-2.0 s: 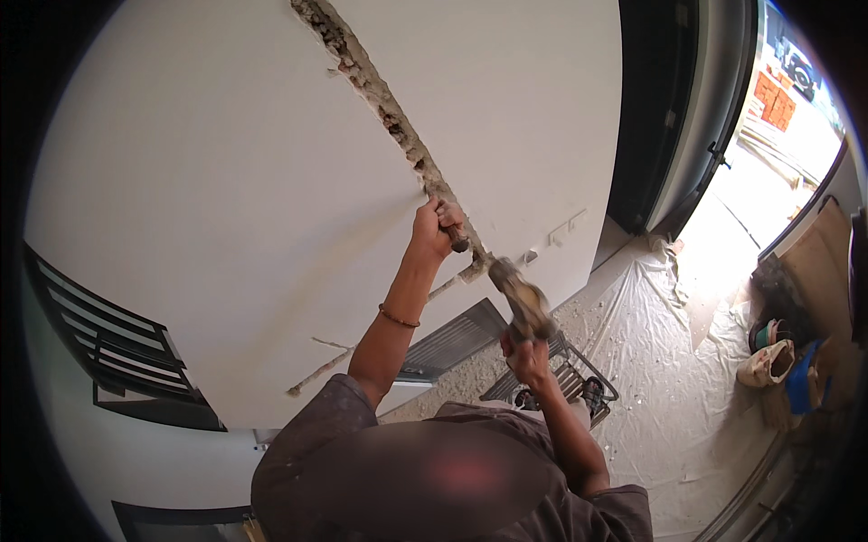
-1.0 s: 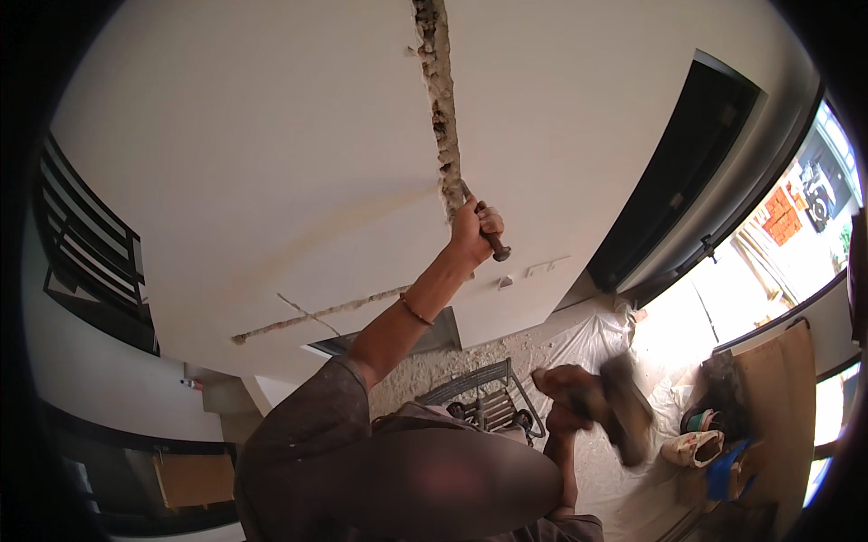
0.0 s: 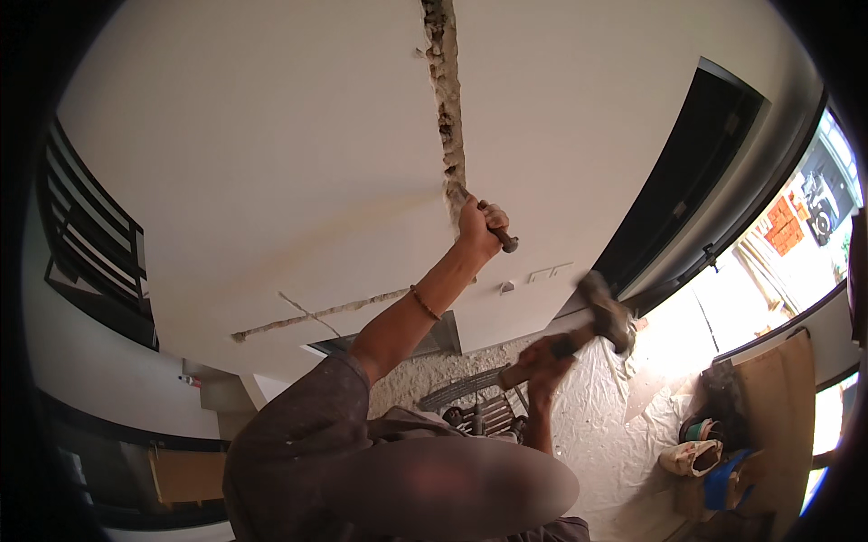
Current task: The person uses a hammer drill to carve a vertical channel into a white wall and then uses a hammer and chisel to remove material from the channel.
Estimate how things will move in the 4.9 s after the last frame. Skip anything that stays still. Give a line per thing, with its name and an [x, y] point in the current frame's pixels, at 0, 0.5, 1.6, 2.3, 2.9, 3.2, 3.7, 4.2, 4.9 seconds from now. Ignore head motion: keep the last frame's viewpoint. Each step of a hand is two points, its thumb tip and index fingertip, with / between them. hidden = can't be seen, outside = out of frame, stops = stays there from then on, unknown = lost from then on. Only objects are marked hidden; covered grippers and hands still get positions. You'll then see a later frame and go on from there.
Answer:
steel chisel: [488, 220] [482, 237] [459, 233] [432, 244] [446, 237] [451, 236] [460, 232] [463, 228] [449, 232]
ball-peen hammer with wooden handle: [570, 343] [532, 348] [505, 431] [471, 355] [483, 386] [494, 405] [503, 422] [554, 415] [479, 354]
left hand: [468, 196]/[479, 207] [470, 210]/[479, 222] [452, 204]/[454, 215] [438, 223]/[437, 234] [444, 212]/[449, 224] [446, 209]/[450, 221] [452, 206]/[457, 219] [455, 202]/[461, 216] [448, 201]/[447, 214]
right hand: [577, 364]/[542, 342] [540, 358]/[520, 368] [470, 381]/[477, 380] [468, 362]/[471, 360] [469, 389]/[465, 393] [477, 397]/[464, 376] [471, 361]/[473, 360] [522, 352]/[499, 346] [469, 364]/[475, 350]

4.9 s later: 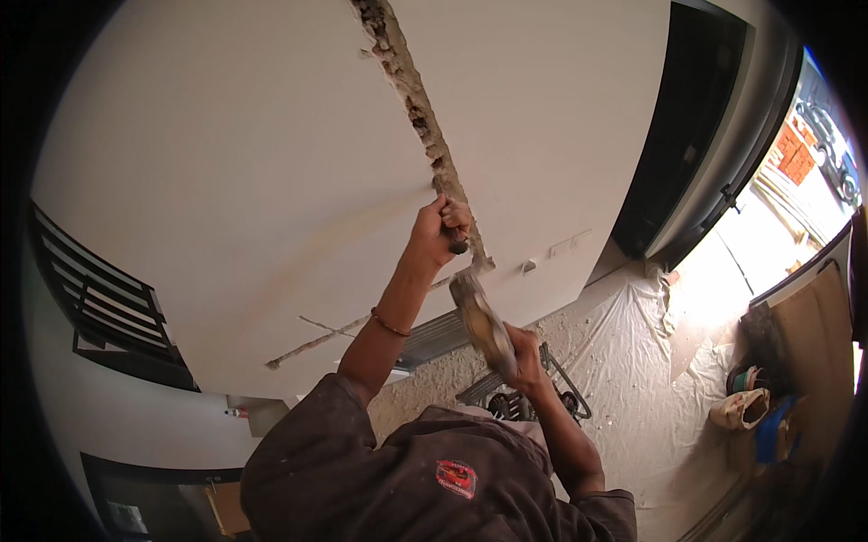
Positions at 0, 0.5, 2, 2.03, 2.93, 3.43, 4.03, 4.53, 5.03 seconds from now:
steel chisel: [450, 225] [415, 244] [491, 229] [489, 229] [474, 234] [458, 265] [467, 245] stops
ball-peen hammer with wooden handle: [500, 348] [501, 355] [543, 311] [545, 316] [521, 309] [529, 372] [577, 402] [578, 383] [582, 406]
left hand: [444, 193]/[444, 206] [422, 232]/[424, 246] [478, 208]/[484, 220] [467, 204]/[479, 216] [456, 205]/[466, 215] [452, 239]/[460, 251] [453, 221]/[464, 231] [455, 215]/[466, 226] [455, 214]/[464, 226]
right hand: [490, 361]/[496, 343] [502, 368]/[508, 372] [561, 321]/[516, 333] [564, 320]/[520, 334] [512, 317]/[506, 335] [531, 382]/[520, 388] [584, 419]/[543, 391] [576, 395]/[534, 363] [548, 390]/[531, 360]

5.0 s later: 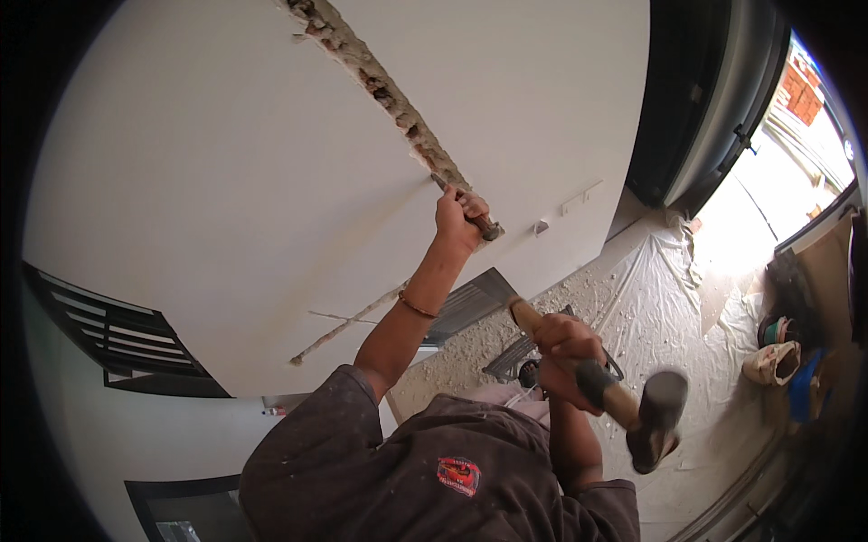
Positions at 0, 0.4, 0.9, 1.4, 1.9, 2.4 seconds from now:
steel chisel: [467, 207] [458, 219] [494, 175] [486, 167] [501, 244] [480, 273]
ball-peen hammer with wooden handle: [599, 385] [550, 325] [658, 383] [615, 255] [612, 296] [623, 363]
left hand: [446, 184]/[457, 194] [450, 193]/[456, 206] [472, 157]/[474, 164] [465, 154]/[470, 159] [483, 219]/[489, 232] [463, 260]/[480, 265]
right hand: [558, 370]/[540, 335] [551, 334]/[535, 342] [648, 429]/[616, 336] [618, 280]/[580, 253] [620, 294]/[610, 324] [627, 371]/[624, 380]

